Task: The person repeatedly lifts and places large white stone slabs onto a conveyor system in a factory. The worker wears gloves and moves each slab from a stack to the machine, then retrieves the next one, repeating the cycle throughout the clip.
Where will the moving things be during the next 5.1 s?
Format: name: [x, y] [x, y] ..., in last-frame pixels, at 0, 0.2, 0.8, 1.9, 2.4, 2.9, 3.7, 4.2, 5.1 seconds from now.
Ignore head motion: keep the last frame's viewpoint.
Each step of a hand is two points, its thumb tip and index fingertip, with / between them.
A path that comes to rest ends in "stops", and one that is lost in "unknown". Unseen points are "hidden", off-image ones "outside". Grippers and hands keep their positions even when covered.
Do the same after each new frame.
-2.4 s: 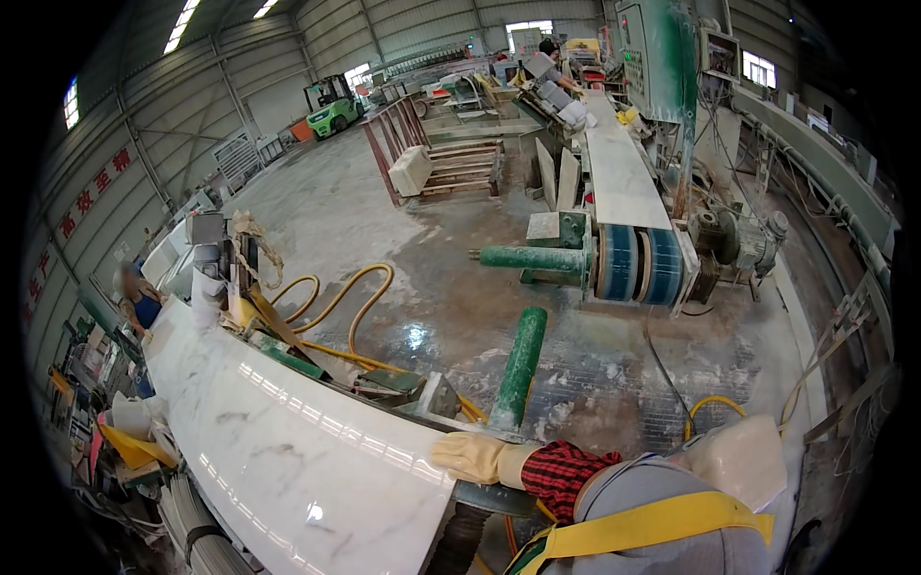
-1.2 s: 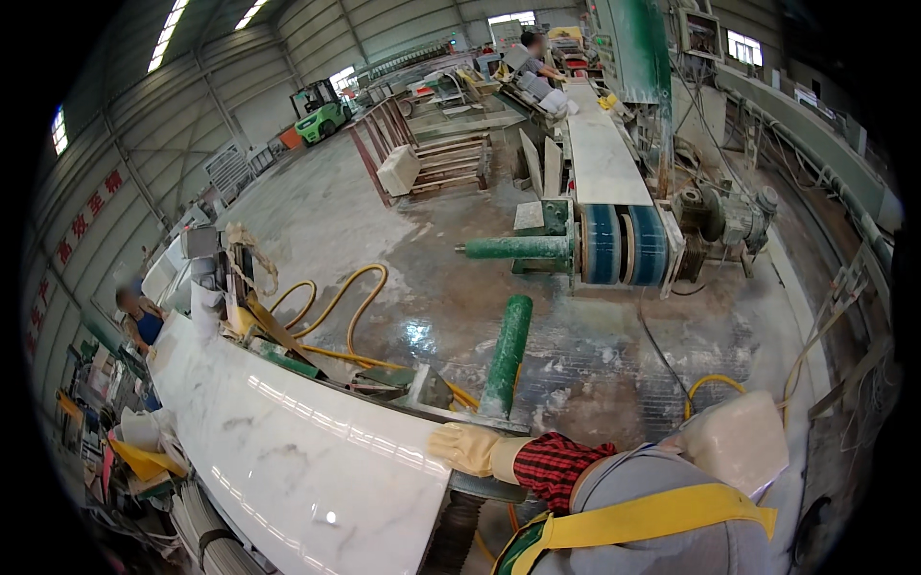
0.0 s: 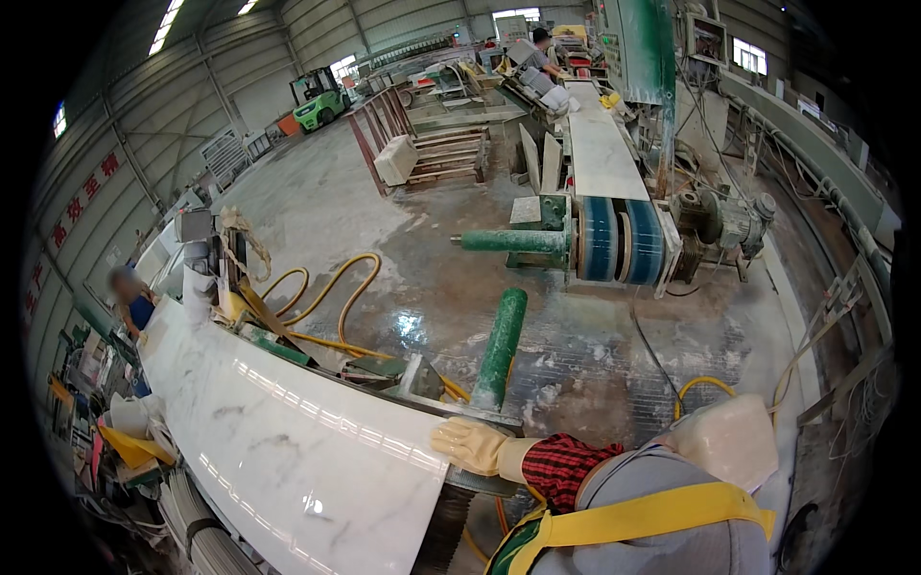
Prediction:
white marble slab with grey veins: [350, 477] [350, 477] [375, 502] [408, 513] [426, 499] [415, 505] [522, 273] [615, 292] [616, 247]
left hand: outside outside outside outside/[392, 571] [348, 544]/[347, 537] outside [465, 333]/[463, 355] [562, 300]/[553, 327] [574, 267]/[567, 288]
right hand: [450, 457]/[435, 443] [453, 457]/[437, 444] [444, 527]/[446, 523] [467, 529]/[474, 528] [475, 530]/[484, 530] [488, 539]/[475, 541] [574, 271]/[571, 267] [648, 263]/[641, 269] [660, 309]/[657, 308]

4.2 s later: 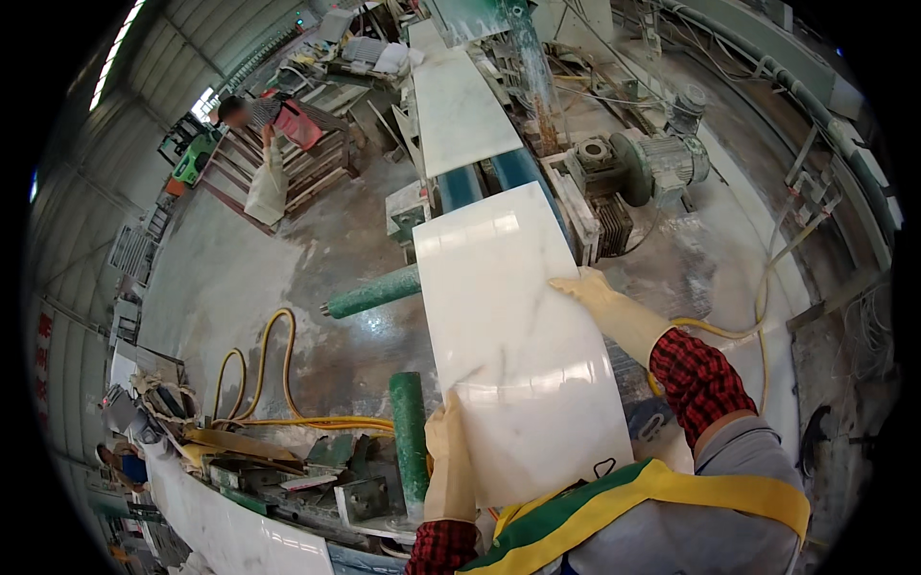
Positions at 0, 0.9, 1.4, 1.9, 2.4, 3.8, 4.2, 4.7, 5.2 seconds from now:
white marble slab with grey veins: [518, 342] [505, 280] [504, 244] [503, 237] [501, 235] [491, 212] stops
left hand: [450, 389]/[457, 407] [458, 318]/[462, 337] [456, 284]/[456, 299] [457, 282]/[462, 298] [459, 276]/[461, 290] [474, 336]/[494, 344] [472, 331]/[500, 329] [478, 324]/[497, 316] [407, 380]/[418, 372]
right hand: [555, 272]/[550, 278] [587, 343]/[583, 333] [574, 297]/[576, 296] [575, 294]/[578, 293] [572, 285]/[577, 283] [569, 270]/[571, 266] [521, 311]/[513, 284] [486, 320]/[475, 296] [552, 296]/[540, 274]

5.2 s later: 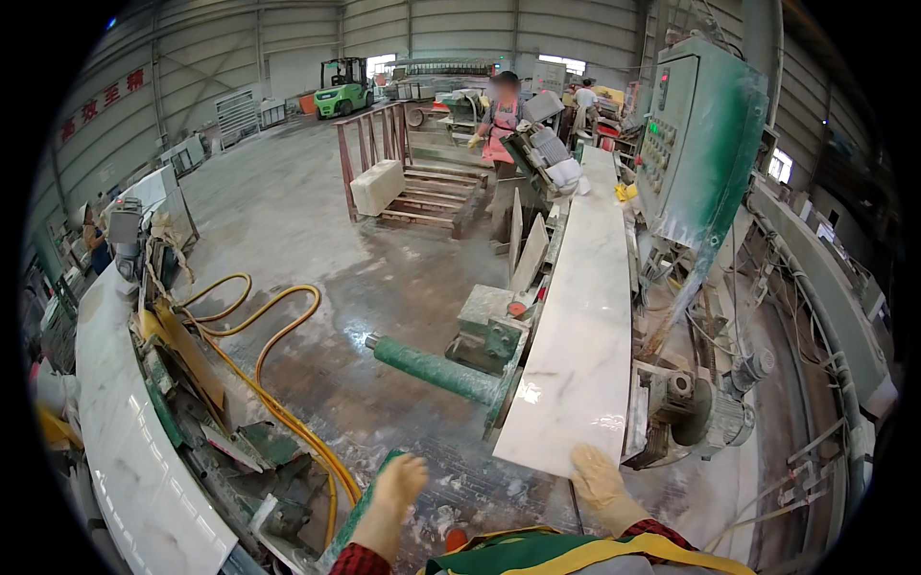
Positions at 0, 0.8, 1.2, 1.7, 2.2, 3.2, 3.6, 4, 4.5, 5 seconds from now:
white marble slab with grey veins: [573, 381] [579, 374] [592, 373] [596, 375] [594, 371] [598, 364] [597, 361] [597, 358] [587, 358] [581, 366]
left hand: [401, 457]/[413, 456] [252, 574]/[238, 569] stops
right hand: [573, 476]/[576, 453] [539, 468]/[547, 431] [550, 448]/[544, 424] [542, 451]/[544, 419] [541, 453]/[547, 420] [547, 453]/[552, 421] [549, 452]/[554, 419] [549, 451]/[554, 417] [551, 452]/[560, 418] [558, 453]/[564, 419]

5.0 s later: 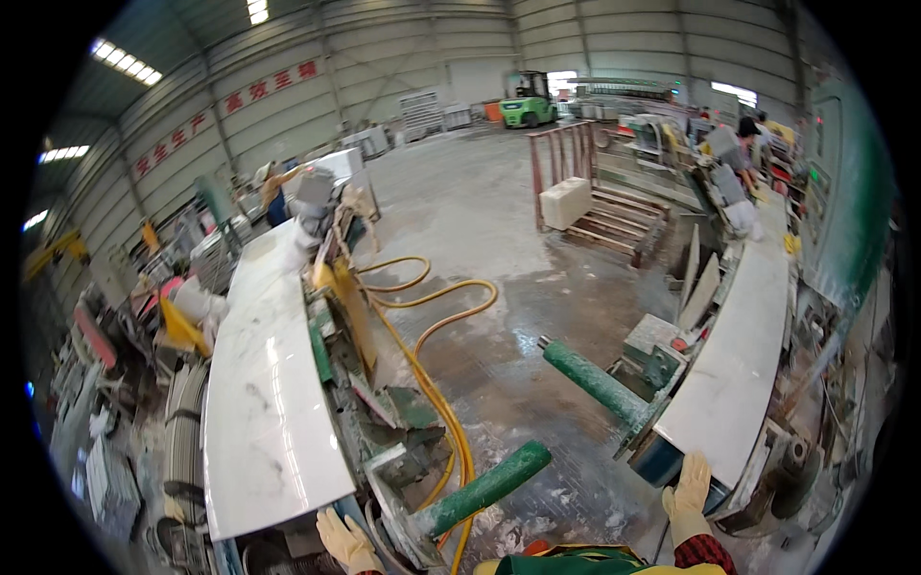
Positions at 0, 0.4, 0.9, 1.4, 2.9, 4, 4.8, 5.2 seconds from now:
white marble slab with grey veins: [722, 402] [714, 384] stops
left hand: [346, 520]/[327, 511] [351, 521]/[332, 512] [359, 519]/[339, 513] [366, 522]/[353, 513] [244, 533]/[232, 522] [242, 543]/[230, 531] stops
right hand: [671, 490]/[690, 458] [658, 524]/[673, 496] [631, 520]/[645, 497] [489, 514]/[490, 491] [357, 480]/[359, 462] [338, 477]/[333, 459] stops

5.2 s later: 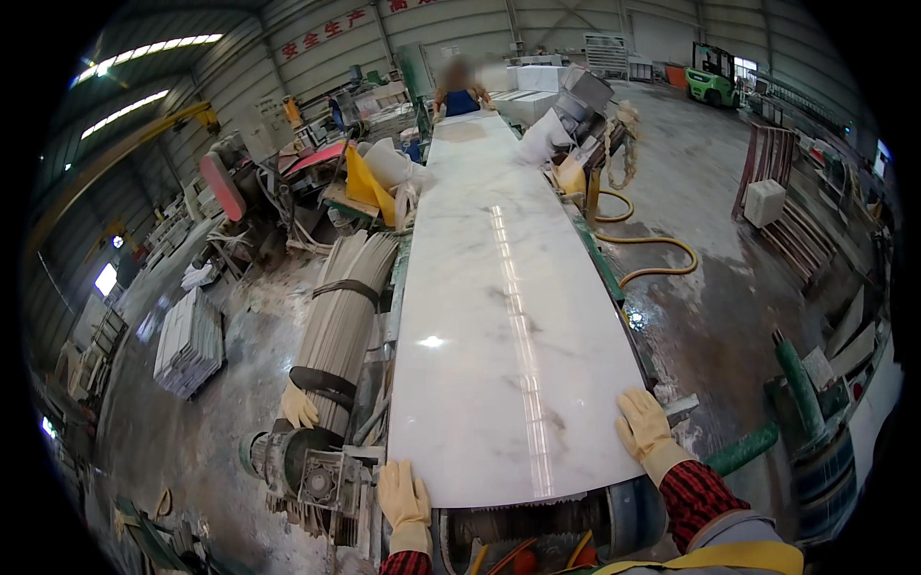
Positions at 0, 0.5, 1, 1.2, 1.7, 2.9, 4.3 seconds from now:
left hand: [419, 481]/[406, 466] [420, 485]/[405, 466] [418, 487]/[404, 470] [419, 488]/[406, 469] [418, 491]/[404, 471] [413, 497]/[403, 479] [406, 498]/[395, 483]
right hand: [622, 420]/[623, 401] [621, 423]/[623, 404] [622, 425]/[624, 406] [622, 426]/[623, 406] [623, 428]/[626, 409] [614, 435]/[618, 414] [620, 442]/[624, 421]

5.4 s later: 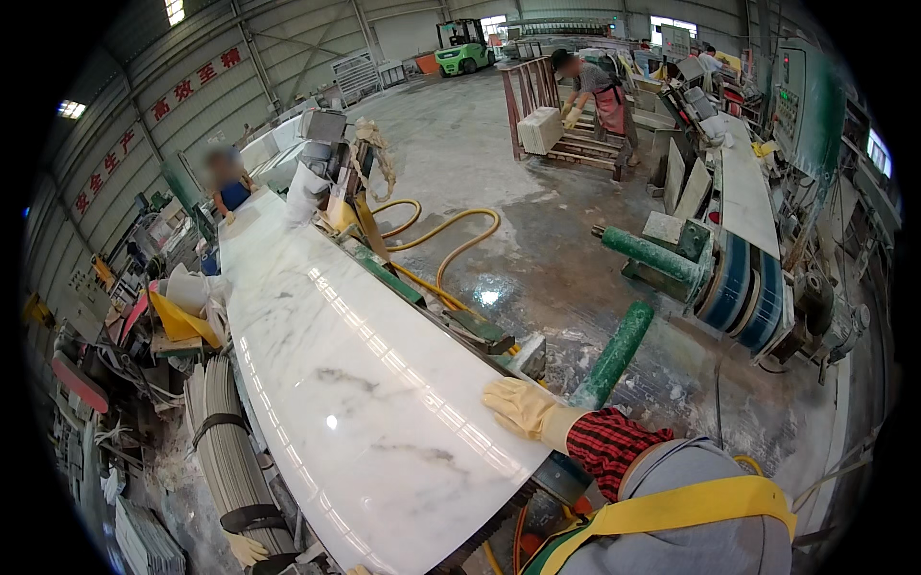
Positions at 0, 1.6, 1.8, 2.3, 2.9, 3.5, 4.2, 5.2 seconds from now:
left hand: [376, 573]/[360, 567] outside/[366, 573] outside/[366, 574] outside/[366, 573] [393, 561]/[362, 555] [375, 522]/[348, 512] [367, 521]/[344, 511] [364, 531]/[343, 520]
right hand: [500, 416]/[489, 402] [506, 422]/[495, 407] [507, 422]/[496, 408] [510, 422]/[499, 406] [514, 420]/[503, 406] [522, 421]/[508, 406] [525, 417]/[513, 407] [526, 425]/[511, 413]

